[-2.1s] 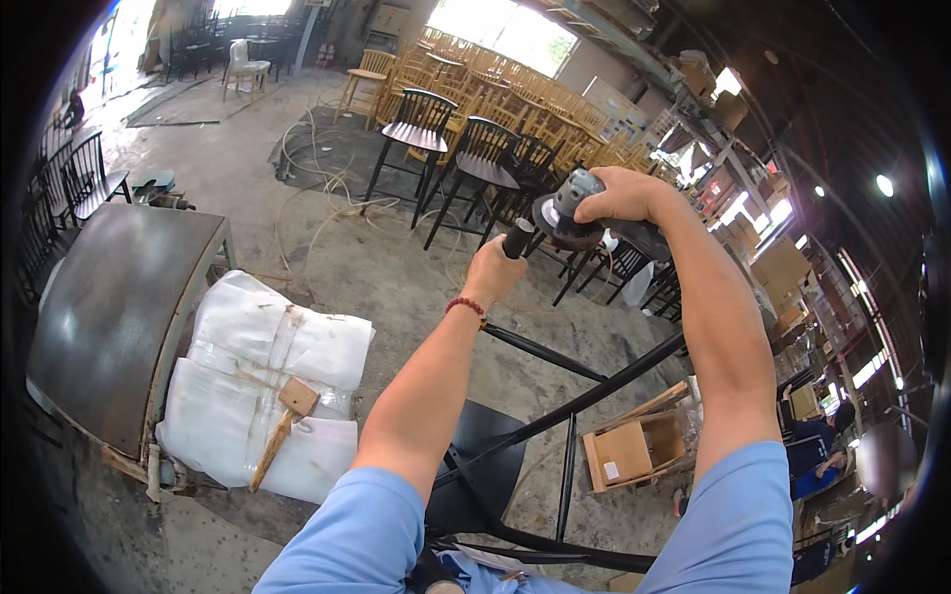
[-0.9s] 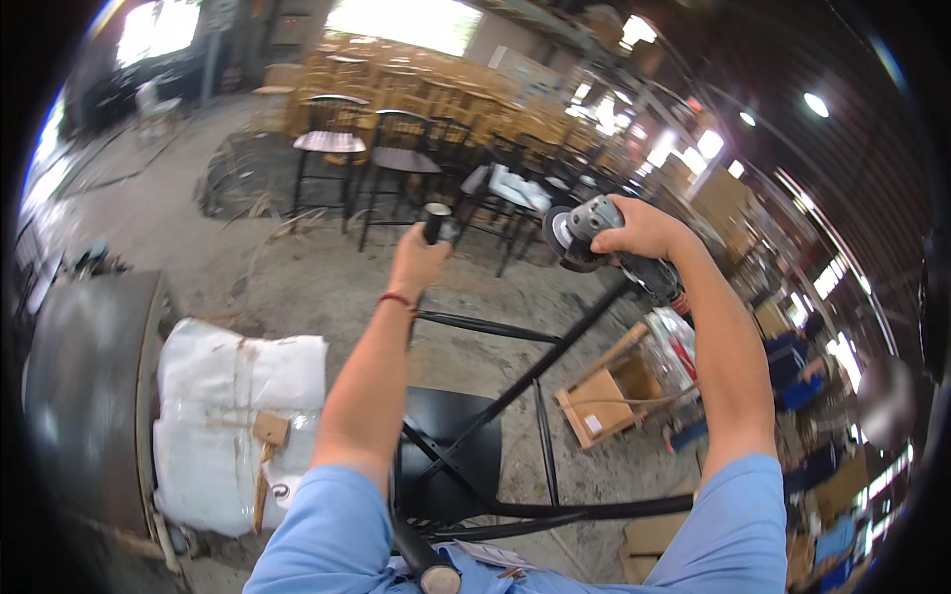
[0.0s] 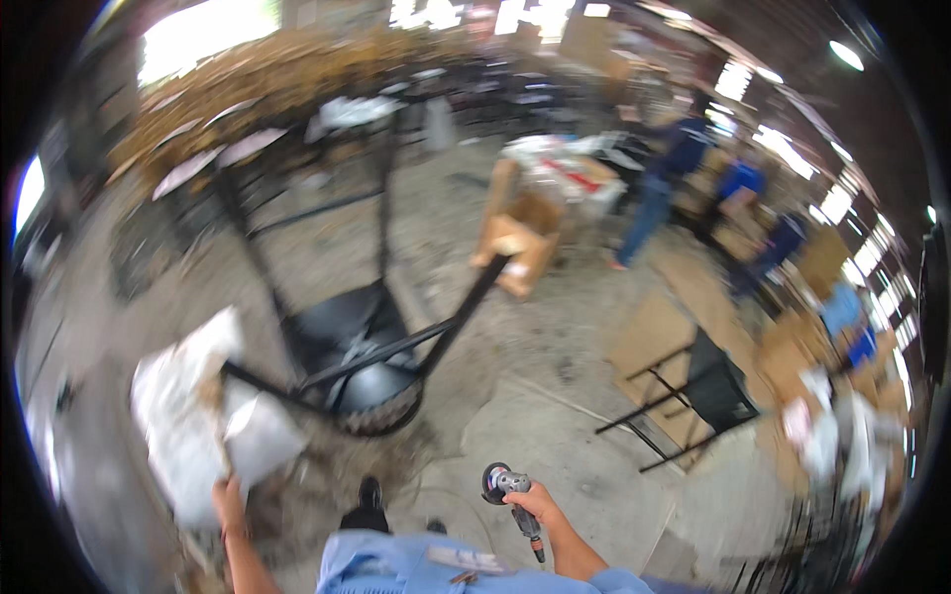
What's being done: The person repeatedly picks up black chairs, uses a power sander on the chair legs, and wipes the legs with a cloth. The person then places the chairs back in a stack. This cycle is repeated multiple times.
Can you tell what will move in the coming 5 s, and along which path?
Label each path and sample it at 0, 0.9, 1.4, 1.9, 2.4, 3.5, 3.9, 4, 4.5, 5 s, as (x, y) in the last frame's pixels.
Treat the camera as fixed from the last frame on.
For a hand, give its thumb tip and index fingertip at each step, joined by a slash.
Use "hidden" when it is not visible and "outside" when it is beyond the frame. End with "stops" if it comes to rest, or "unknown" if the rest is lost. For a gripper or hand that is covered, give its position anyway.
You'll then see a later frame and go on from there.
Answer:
grey power sander: (516, 497) (208, 426) (184, 426) stops
rolled off-white cloth: hidden (158, 561) (146, 556) (209, 544) (248, 498) (160, 329) (170, 334) (181, 336) (206, 304) (174, 531)
black spindle-back high chair: (354, 334) (354, 334) (354, 334) (354, 334) (354, 334) (376, 353) (374, 351) (373, 354) (369, 349) (358, 335)
left hand: (234, 471)/(238, 477) (214, 538)/(207, 551) (210, 543)/(206, 545) (299, 513)/(303, 498) (294, 435)/(279, 408) (286, 368)/(272, 349) (286, 368)/(271, 355) (285, 366)/(271, 353) (280, 363)/(269, 346) (311, 526)/(305, 516)
right hand: (505, 496)/(509, 482) (181, 412)/(192, 401) (201, 458)/(195, 441) (322, 521)/(294, 504) (367, 428)/(374, 406) (205, 329)/(216, 290) (220, 341)/(239, 306) (223, 331)/(237, 291) (227, 327)/(240, 290) (251, 474)/(250, 452)

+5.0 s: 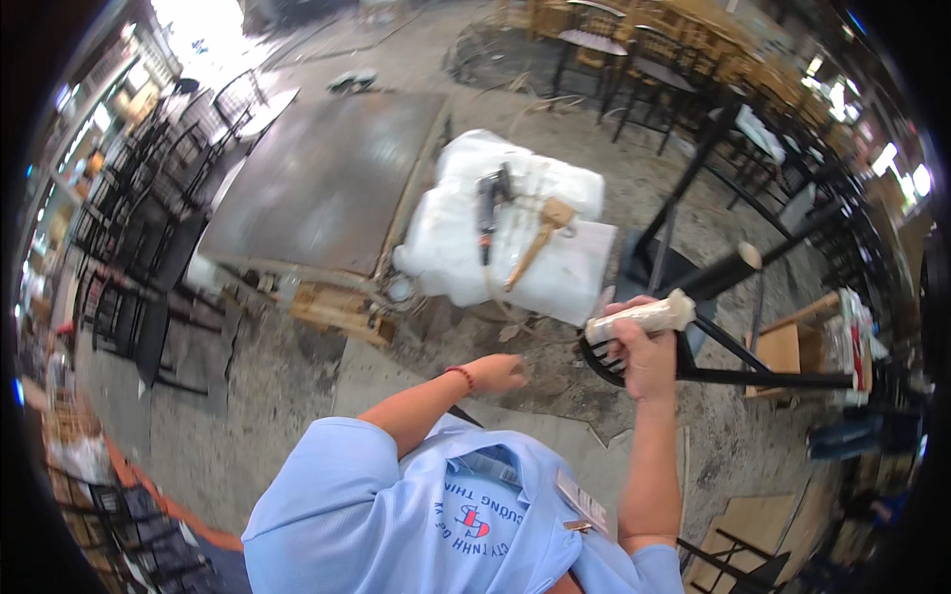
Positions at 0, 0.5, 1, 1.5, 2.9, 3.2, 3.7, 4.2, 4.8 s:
rolled off-white cloth: (640, 318) (417, 271) (417, 285) (420, 277) (665, 410) (856, 429) (871, 411) (878, 389) (872, 388)
left hand: (524, 382)/(522, 369) (331, 398)/(330, 404) (336, 391)/(337, 397) (331, 388)/(332, 394) (508, 310)/(512, 297) (701, 292)/(695, 239) (708, 292)/(707, 278) stops
right hand: (616, 321)/(624, 304) (405, 278)/(410, 276) (405, 293)/(416, 284) (407, 285)/(415, 278) (678, 415)/(666, 405) (861, 430)/(854, 422) (874, 400)/(868, 404) (870, 378)/(873, 384) (865, 383)/(871, 393)

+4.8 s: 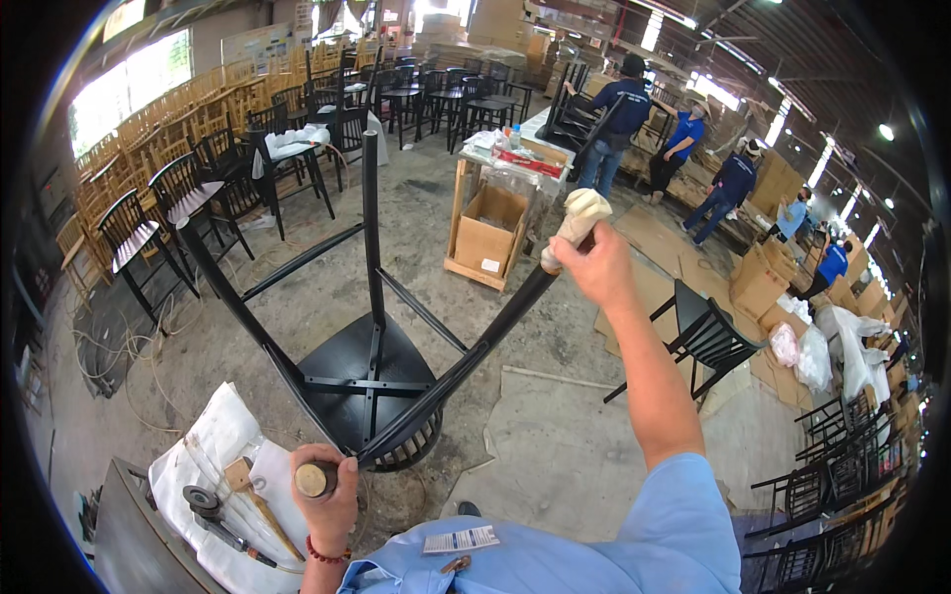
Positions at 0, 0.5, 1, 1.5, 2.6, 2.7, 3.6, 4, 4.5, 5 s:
rolled off-white cloth: (574, 227) (595, 220) (388, 93) (376, 105) (184, 183) (185, 179) (223, 500) outside outside hidden
left hand: (351, 460)/(332, 459) (365, 467)/(345, 459) (366, 494)/(344, 482) (368, 492)/(347, 481) (380, 478)/(360, 471) (380, 478)/(360, 472) (242, 522)/(239, 509) outside outside outside
right hand: (560, 239)/(578, 227) (578, 221)/(591, 214) (373, 99)/(392, 91) (365, 111)/(382, 102) (177, 201)/(188, 179) (176, 202)/(186, 181) (228, 380)/(199, 371) (403, 366)/(407, 361) (532, 438)/(533, 422) (639, 572)/(640, 574)

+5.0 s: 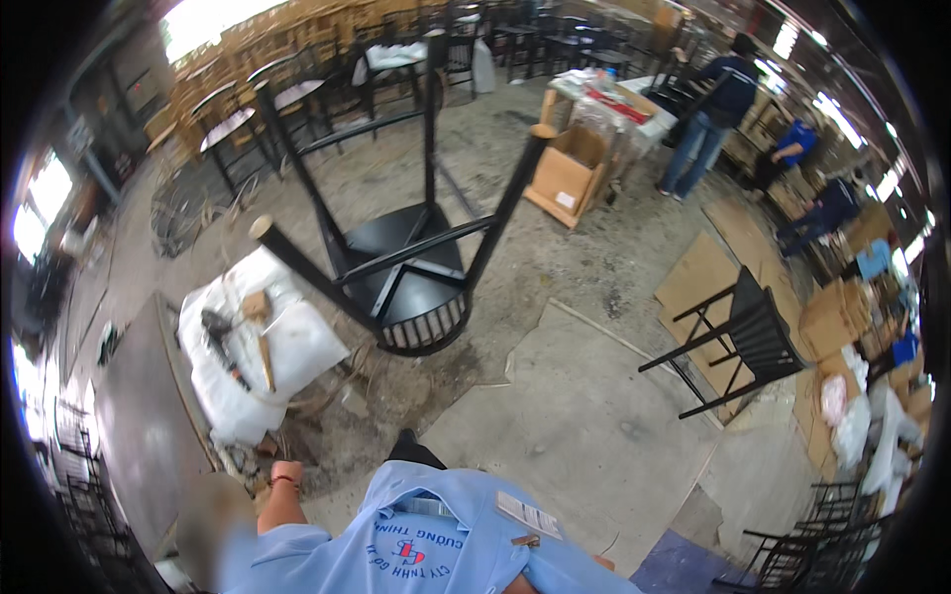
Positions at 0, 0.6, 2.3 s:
black spindle-back high chair: (401, 260) (407, 239) (733, 472)
left hand: (301, 457)/(290, 462) (524, 233)/(506, 218) (664, 426)/(662, 420)
right hand: (586, 553)/(585, 556) (582, 504)/(587, 503) (810, 472)/(815, 466)

